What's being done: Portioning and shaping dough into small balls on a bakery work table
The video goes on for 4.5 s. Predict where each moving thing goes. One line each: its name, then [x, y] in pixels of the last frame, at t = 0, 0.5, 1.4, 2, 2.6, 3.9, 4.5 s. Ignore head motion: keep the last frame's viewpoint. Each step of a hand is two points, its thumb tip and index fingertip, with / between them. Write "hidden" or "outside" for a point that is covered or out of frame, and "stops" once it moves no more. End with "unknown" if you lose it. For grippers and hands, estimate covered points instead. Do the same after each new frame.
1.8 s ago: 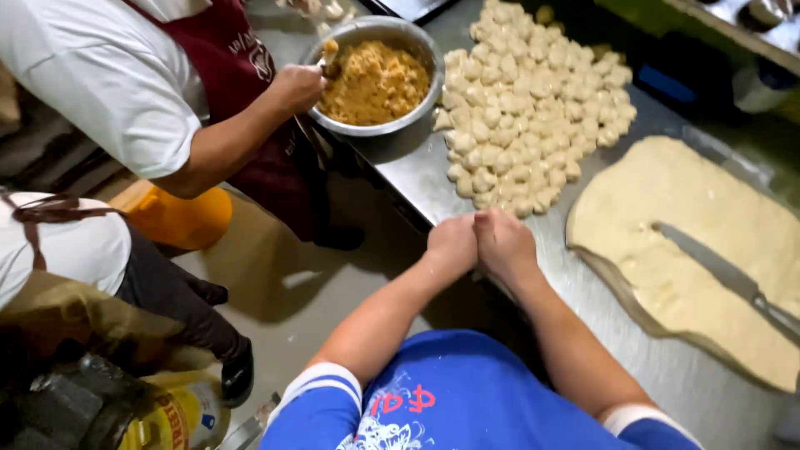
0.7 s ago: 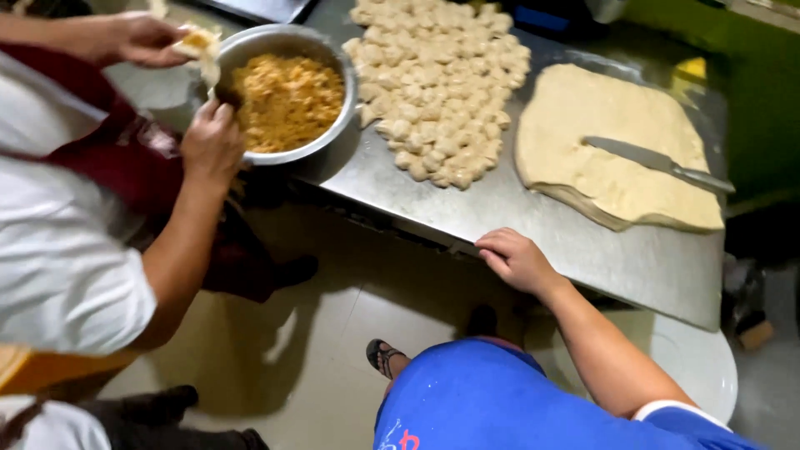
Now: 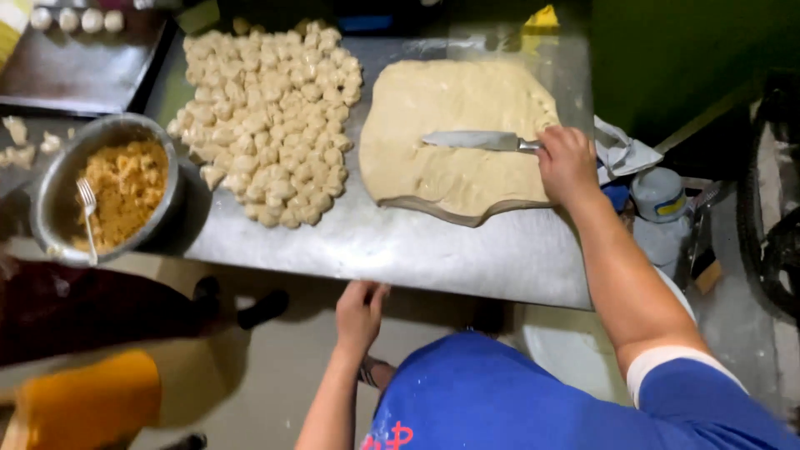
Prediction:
large steel knife: [500, 141] [524, 151] [449, 180] [540, 108] [516, 116] stops
strip of dough: hidden hidden [437, 196] [454, 215] [447, 245] [420, 222] [448, 229]
left hand: [385, 287]/[377, 287] [475, 195]/[463, 201] [458, 215]/[444, 210] [447, 208]/[428, 202] [429, 246]/[398, 238] [401, 231]/[393, 194] [444, 215]/[410, 183]
right hand: [535, 153]/[535, 139] [547, 170]/[552, 164] [470, 188]/[476, 186] [558, 163]/[559, 134] [470, 246]/[471, 238] [436, 215]/[460, 172] [472, 241]/[481, 197]

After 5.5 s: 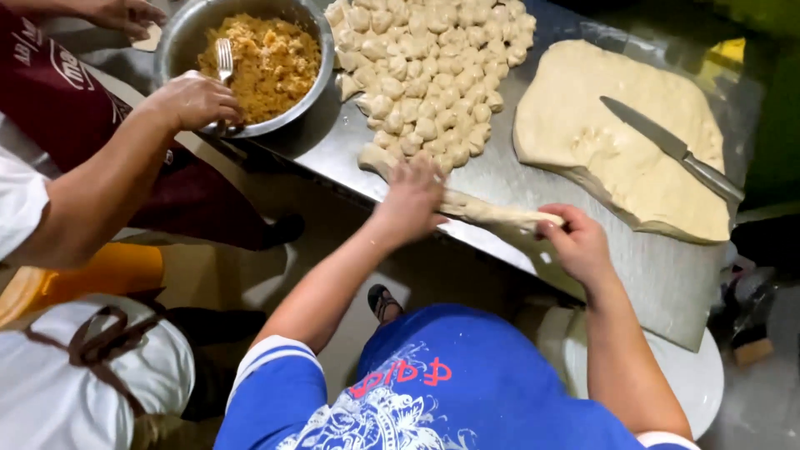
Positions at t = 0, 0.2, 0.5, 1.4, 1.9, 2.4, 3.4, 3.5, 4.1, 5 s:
strip of dough: [458, 204] [441, 193] [453, 204] [433, 191] [418, 185] [421, 182] [419, 184] [415, 180] [441, 179] [396, 162]
left hand: [451, 228]/[447, 186] [478, 229]/[481, 207] [538, 238]/[524, 221] [533, 216]/[503, 195] [513, 224]/[487, 206] [493, 189]/[484, 200] [487, 194]/[478, 198] [482, 184]/[472, 194] [504, 183]/[488, 175] [465, 171]/[459, 155]
right hand: [543, 229]/[542, 212] [528, 226]/[530, 205] [543, 219]/[531, 206] [513, 178]/[494, 154] [492, 200]/[482, 194] [488, 178]/[483, 188] [480, 167]/[481, 185] [481, 170]/[489, 189] [488, 161]/[475, 161] [473, 189]/[469, 177]

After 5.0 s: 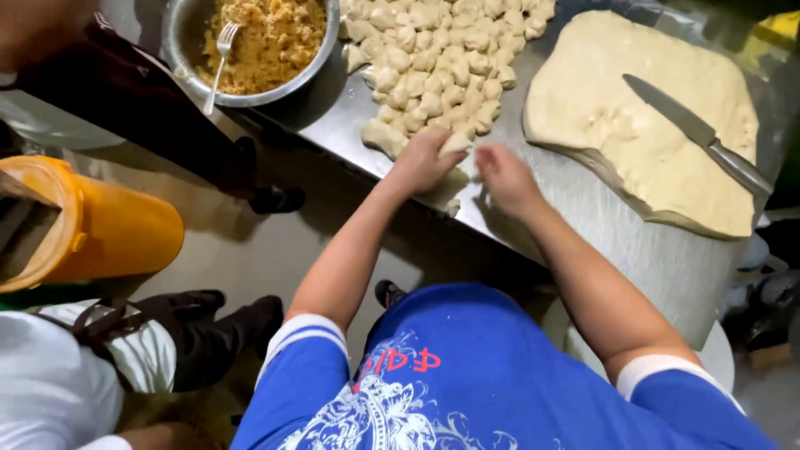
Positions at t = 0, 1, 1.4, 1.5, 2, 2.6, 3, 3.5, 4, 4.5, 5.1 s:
strip of dough: [395, 144] [410, 161] [391, 153] [395, 159] [396, 162] [399, 154] [394, 164] [377, 157] [382, 156] [389, 152] [362, 147]
left hand: [464, 156]/[461, 139] [473, 165]/[465, 182] [471, 194]/[441, 153] [468, 205]/[454, 136] [466, 188]/[459, 188] [461, 183]/[443, 133] [457, 160]/[450, 175] [441, 194]/[427, 153] [437, 152]/[432, 164] [450, 172]/[433, 148] [434, 165]/[415, 120]
right hand: [474, 174]/[471, 162] [462, 159]/[471, 178] [467, 163]/[473, 139] [448, 173]/[457, 159] [457, 159]/[455, 177] [454, 172]/[447, 168] [456, 142]/[451, 163] [434, 160]/[429, 155] [448, 172]/[456, 187] [446, 143]/[436, 140] [421, 135]/[419, 108]

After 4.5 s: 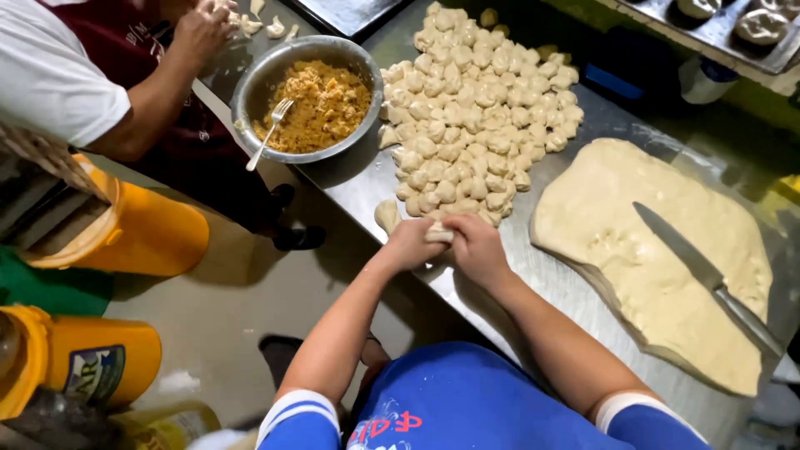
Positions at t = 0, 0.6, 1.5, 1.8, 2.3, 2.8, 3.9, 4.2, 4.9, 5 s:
strip of dough: [395, 220] [372, 210] [384, 216] [386, 230] [367, 210] [394, 247] [385, 252] [401, 256] [440, 264] [445, 265]
left hand: [448, 250]/[438, 224] [432, 243]/[424, 197] [444, 245]/[441, 196] [440, 225]/[436, 236] [416, 235]/[422, 202] [447, 245]/[441, 246] [438, 260]/[431, 262] [431, 243]/[406, 224] [460, 258]/[448, 260] [445, 244]/[437, 248]
right hand: [447, 224]/[439, 219] [423, 214]/[428, 189] [433, 228]/[427, 221] [428, 210]/[431, 222] [437, 206]/[449, 181] [430, 218]/[440, 234] [424, 256]/[433, 272] [438, 247]/[442, 230] [450, 243]/[455, 262] [444, 265]/[448, 279]

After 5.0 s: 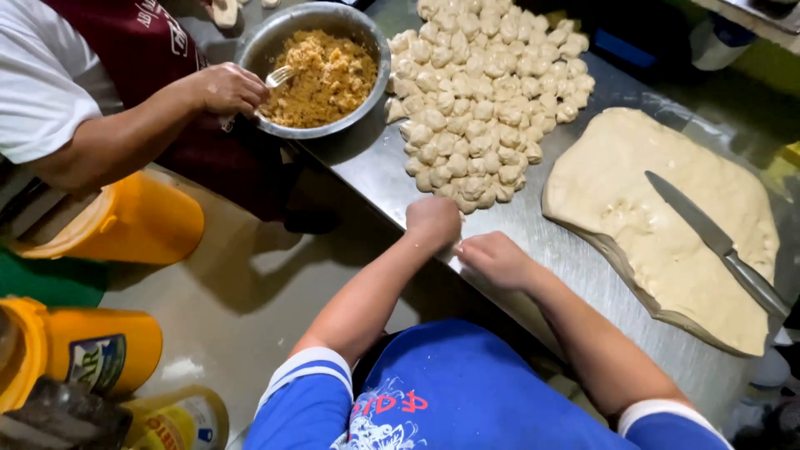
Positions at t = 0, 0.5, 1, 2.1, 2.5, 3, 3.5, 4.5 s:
strip of dough: [458, 240] [451, 230] hidden [476, 195] [467, 214] [456, 238] [445, 264] hidden
left hand: [457, 219]/[448, 224] [449, 258]/[464, 210] [483, 203]/[476, 219] [465, 208]/[462, 204] [451, 190]/[446, 198] [398, 274]/[388, 289] [445, 264]/[449, 250] [506, 218]/[504, 184]
right hand: [461, 238]/[465, 252] [445, 239]/[449, 223] [479, 206]/[484, 229] [479, 193]/[477, 175] [450, 228]/[444, 237] [513, 156]/[527, 130] [455, 274]/[448, 256] [650, 387]/[652, 373]

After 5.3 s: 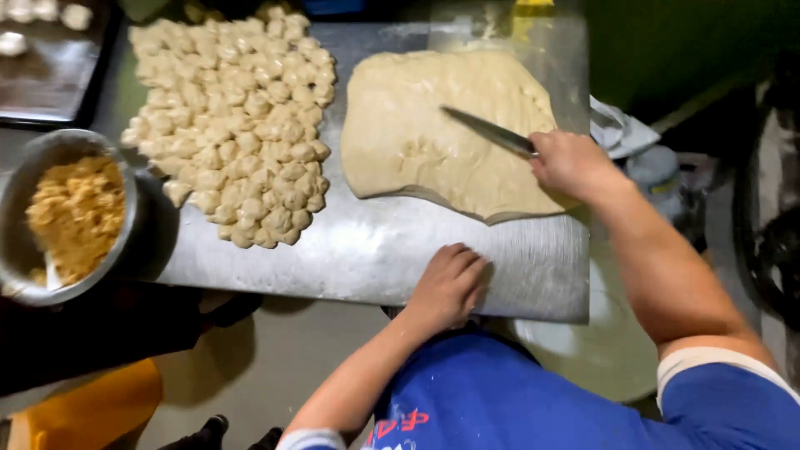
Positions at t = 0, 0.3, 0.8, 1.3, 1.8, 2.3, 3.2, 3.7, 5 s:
large steel knife: [515, 143] [565, 144] [527, 181] [518, 145] [509, 110] stops
strip of dough: hidden hidden [517, 205] [542, 244] [516, 246] [423, 275] [428, 244] [432, 272] [411, 272]
left hand: [484, 282]/[490, 256] [535, 253]/[550, 211] [541, 236]/[542, 233] [549, 284]/[541, 260] [511, 273]/[481, 250] [379, 312]/[365, 266] [438, 257]/[411, 216] [429, 312]/[408, 274] [366, 302]/[339, 269]
right hand: [537, 158]/[537, 138] [592, 176]/[599, 179] [576, 192]/[564, 181] [591, 137]/[594, 108] [529, 251]/[528, 225] [467, 257]/[470, 245] [431, 241]/[433, 195] [443, 299]/[439, 262] [475, 292]/[473, 252]

